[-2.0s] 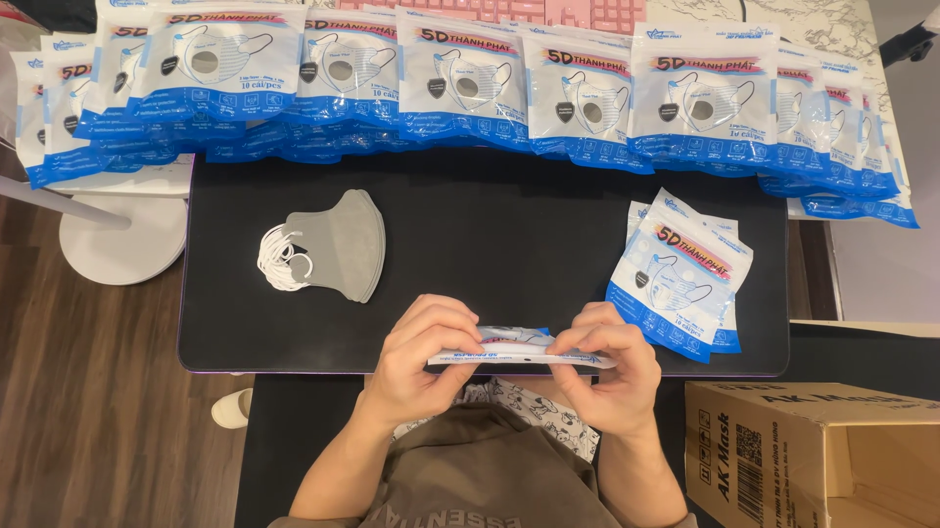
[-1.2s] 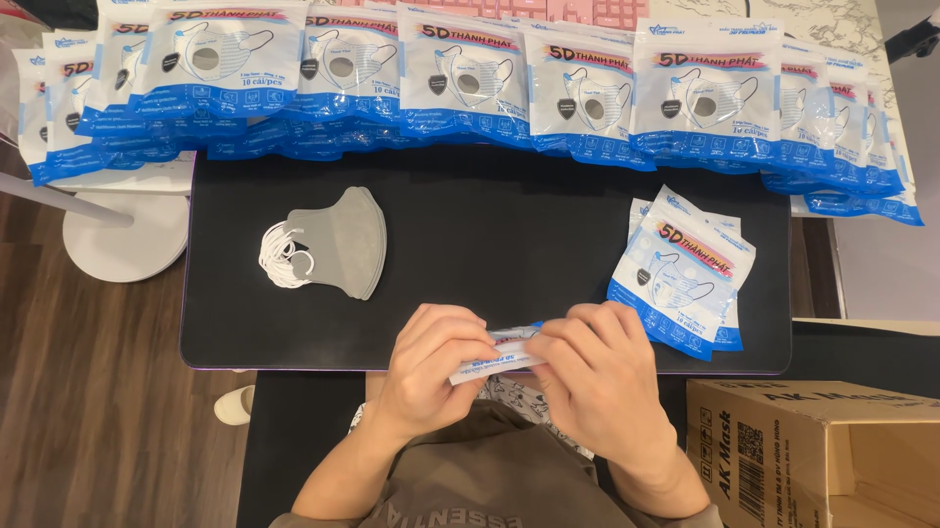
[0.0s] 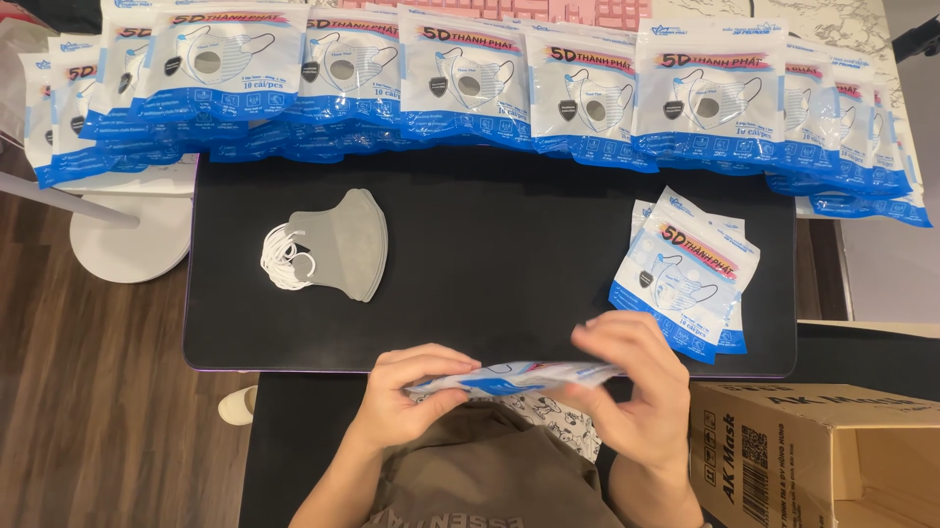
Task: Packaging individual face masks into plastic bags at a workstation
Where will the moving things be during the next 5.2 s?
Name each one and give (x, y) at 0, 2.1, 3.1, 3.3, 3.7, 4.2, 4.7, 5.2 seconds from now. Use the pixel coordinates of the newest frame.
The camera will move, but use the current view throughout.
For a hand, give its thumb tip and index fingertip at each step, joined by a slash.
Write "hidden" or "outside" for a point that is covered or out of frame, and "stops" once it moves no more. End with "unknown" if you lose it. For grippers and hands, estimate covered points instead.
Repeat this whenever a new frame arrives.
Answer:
gray face mask: (341, 245) (341, 245) (341, 245) (341, 245) (346, 241) (463, 283) (507, 269) (501, 265)
left hand: (467, 390)/(471, 370) (409, 317)/(403, 297) (361, 238)/(331, 203) (361, 238)/(332, 200) (338, 221)/(322, 201) (463, 249)/(463, 234) (506, 236)/(501, 230) (377, 219)/(373, 199)
right hand: (556, 381)/(577, 339) (591, 475)/(595, 463) (609, 296)/(630, 292) (564, 280)/(552, 264) (545, 222)/(492, 224) (567, 223)/(492, 227) (519, 266)/(501, 239) (514, 256)/(493, 224)

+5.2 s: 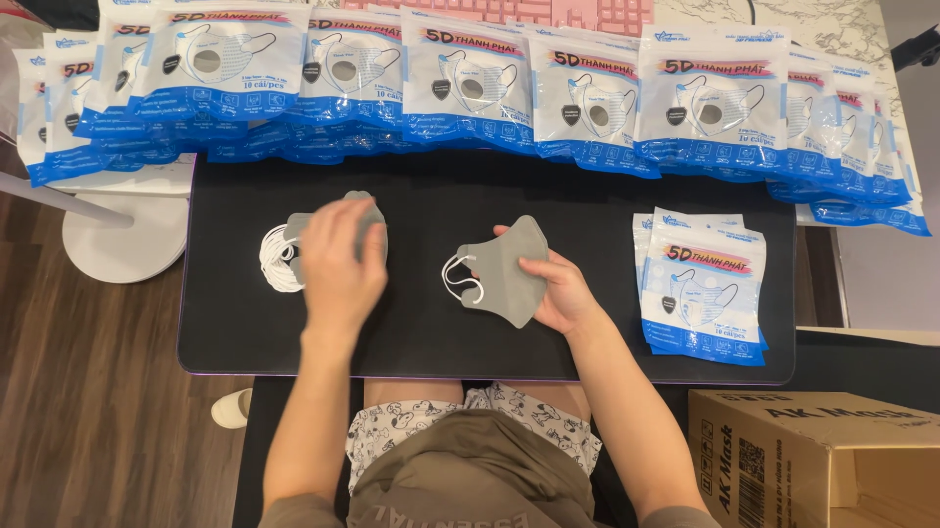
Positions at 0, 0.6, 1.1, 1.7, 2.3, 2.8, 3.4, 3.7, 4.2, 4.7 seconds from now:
gray face mask: (338, 245) (338, 245) (352, 243) (393, 260) (514, 271) (517, 275) (509, 274) (505, 274) (506, 274) hidden
gray face mask: hidden hidden hidden hidden (350, 247) (350, 247) (350, 247) (356, 246) (352, 248) (513, 275)
left hand: (378, 224)/(375, 203) (344, 226)/(334, 200) (341, 223)/(332, 199) (370, 234)/(364, 223) (507, 237)/(507, 232) (508, 244)/(508, 233) (343, 225)/(338, 200) (344, 225)/(332, 206) (329, 228)/(328, 230) (505, 244)/(505, 237)
right hand: (516, 263)/(495, 230) (516, 262)/(495, 231) (516, 264)/(495, 235) (520, 259)/(498, 235) (538, 244)/(506, 238) (520, 268)/(508, 250) (513, 265)/(499, 239) (512, 265)/(498, 236) (513, 264)/(498, 236) (526, 266)/(512, 249)

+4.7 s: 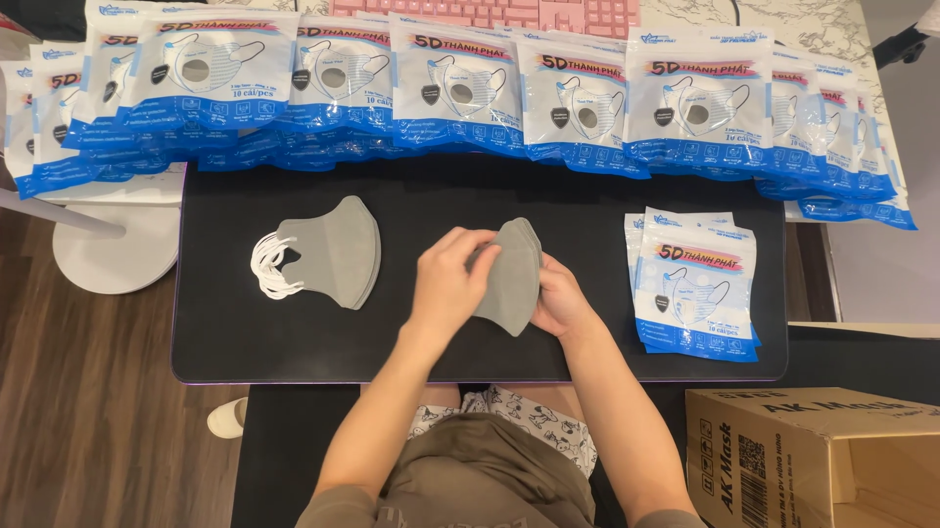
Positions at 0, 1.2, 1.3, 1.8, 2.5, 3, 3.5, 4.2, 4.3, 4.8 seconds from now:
gray face mask: (332, 252) (332, 252) (332, 252) (345, 240) (459, 284) (505, 275) (507, 276) (496, 274) stops
left hand: (496, 246)/(496, 239) (336, 227)/(333, 204) (329, 229)/(322, 206) (330, 226)/(320, 212) (431, 256)/(425, 235) (494, 244)/(492, 237) (482, 247)/(483, 236) (332, 234)/(324, 212) (329, 235)/(319, 209) (329, 235)/(314, 218)
right hand: (519, 267)/(504, 251) (505, 267)/(491, 241) (505, 266)/(491, 241) (503, 264)/(491, 241) (508, 269)/(494, 249) (538, 238)/(500, 238) (508, 267)/(495, 248) (504, 265)/(489, 241) stops

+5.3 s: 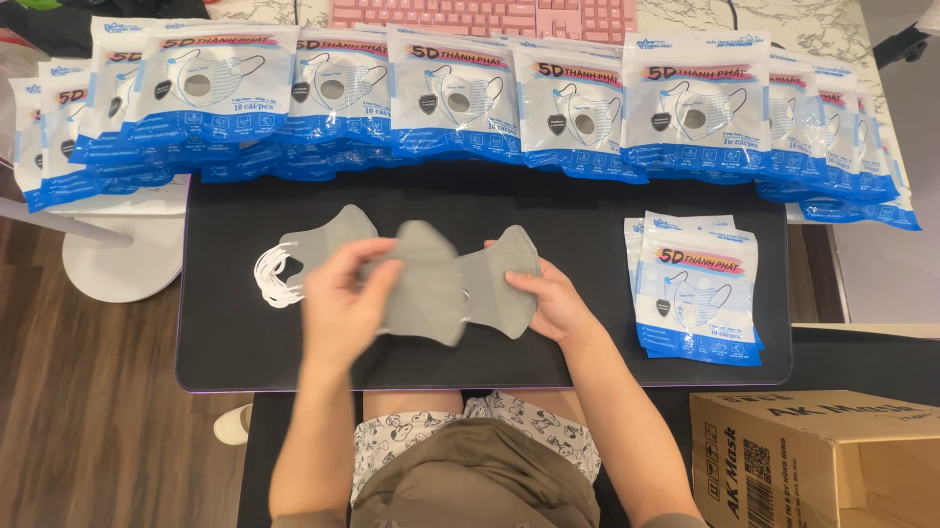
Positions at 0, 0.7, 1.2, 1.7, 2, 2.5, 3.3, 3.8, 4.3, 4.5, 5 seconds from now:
gray face mask: (420, 286) (509, 281) (499, 281) (489, 280) (489, 282) (495, 282) hidden hidden hidden hidden hidden
gray face mask: (329, 249) (329, 249) (329, 249) (329, 249) (345, 258) (360, 269) (509, 281) (494, 286) (484, 284) (480, 285) (493, 287)
left hand: (399, 262)/(394, 246) (492, 255)/(491, 245) (377, 236)/(376, 222) (328, 245)/(320, 221) (328, 247)/(320, 227) (339, 262)/(332, 259) (494, 260)/(489, 246) (429, 250)/(424, 231) (336, 247)/(326, 227) (333, 248)/(321, 223) (318, 245)/(313, 247)

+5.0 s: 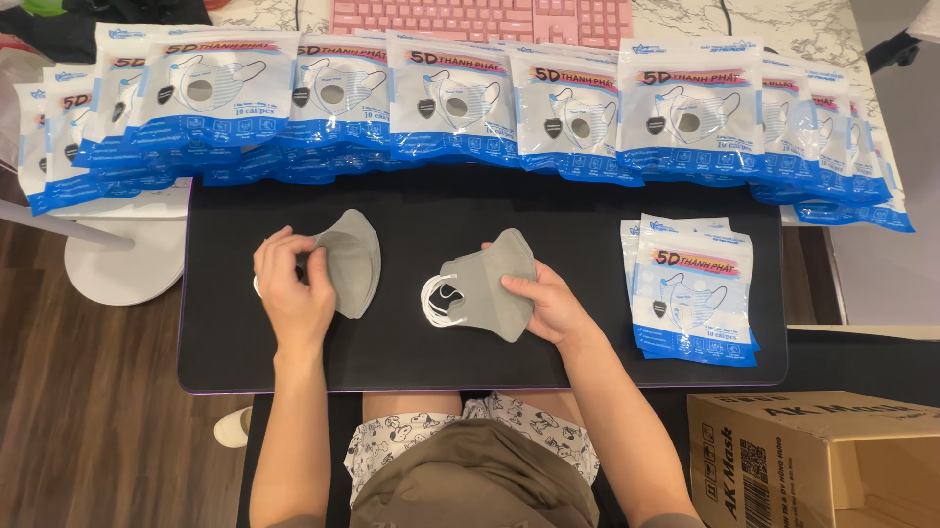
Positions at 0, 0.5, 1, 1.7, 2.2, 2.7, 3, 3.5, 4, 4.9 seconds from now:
gray face mask: (491, 286) (518, 281) hidden hidden hidden hidden hidden hidden hidden hidden
gray face mask: (342, 265) (490, 299) (510, 283) (501, 283) (487, 283) (487, 278) hidden hidden hidden hidden
gray face mask: hidden (343, 261) (343, 261) (343, 261) (343, 261) (326, 280) (479, 301) (508, 277) (506, 279) (488, 285)
left hand: (319, 247)/(313, 249) (440, 276)/(435, 261) (488, 259)/(481, 251) (365, 243)/(364, 228) (338, 246)/(326, 225) (306, 272)/(297, 279) (457, 279)/(454, 256) (492, 256)/(492, 241) (492, 258)/(489, 244) (434, 230)/(427, 194)
right hand: (498, 275)/(488, 257) (503, 277)/(492, 261) (528, 245)/(495, 246) (501, 273)/(491, 257) (500, 276)/(489, 257) (503, 274)/(493, 256) (503, 277)/(491, 257) (526, 255)/(497, 247) (507, 281)/(494, 259) (507, 283)/(493, 262)

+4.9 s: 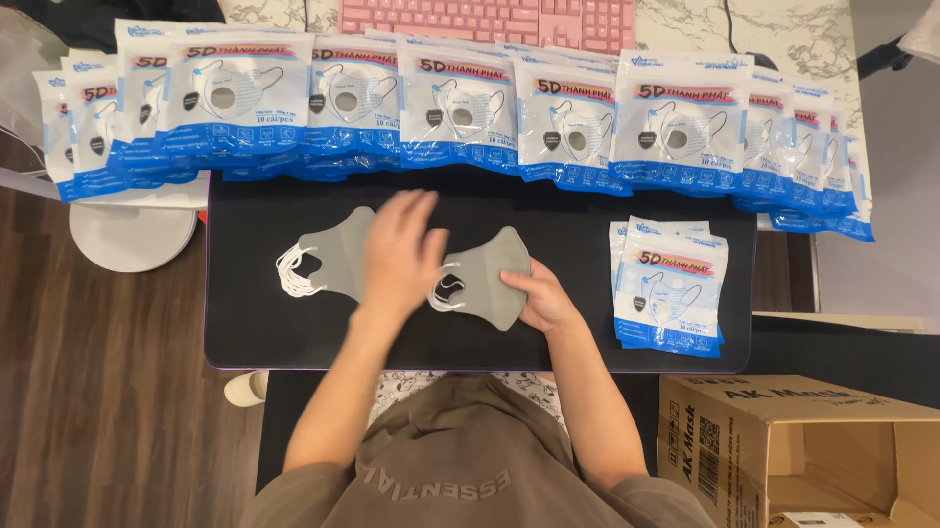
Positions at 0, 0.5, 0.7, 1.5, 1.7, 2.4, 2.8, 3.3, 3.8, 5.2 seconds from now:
gray face mask: (338, 255) (338, 255) (357, 253) (503, 280) (503, 279) (494, 276) (488, 276) (482, 274) (484, 275) hidden
gray face mask: hidden hidden hidden (357, 253) (357, 253) (357, 253) (357, 253) (357, 253) (361, 251) (513, 273)
left hand: (440, 230)/(435, 198) (353, 231)/(341, 216) (350, 232)/(339, 219) (490, 259)/(489, 250) (490, 255)/(488, 247) (472, 258)/(469, 243) (339, 237)/(328, 226) (351, 231)/(338, 217) (346, 231)/(339, 226) (490, 247)/(489, 240)

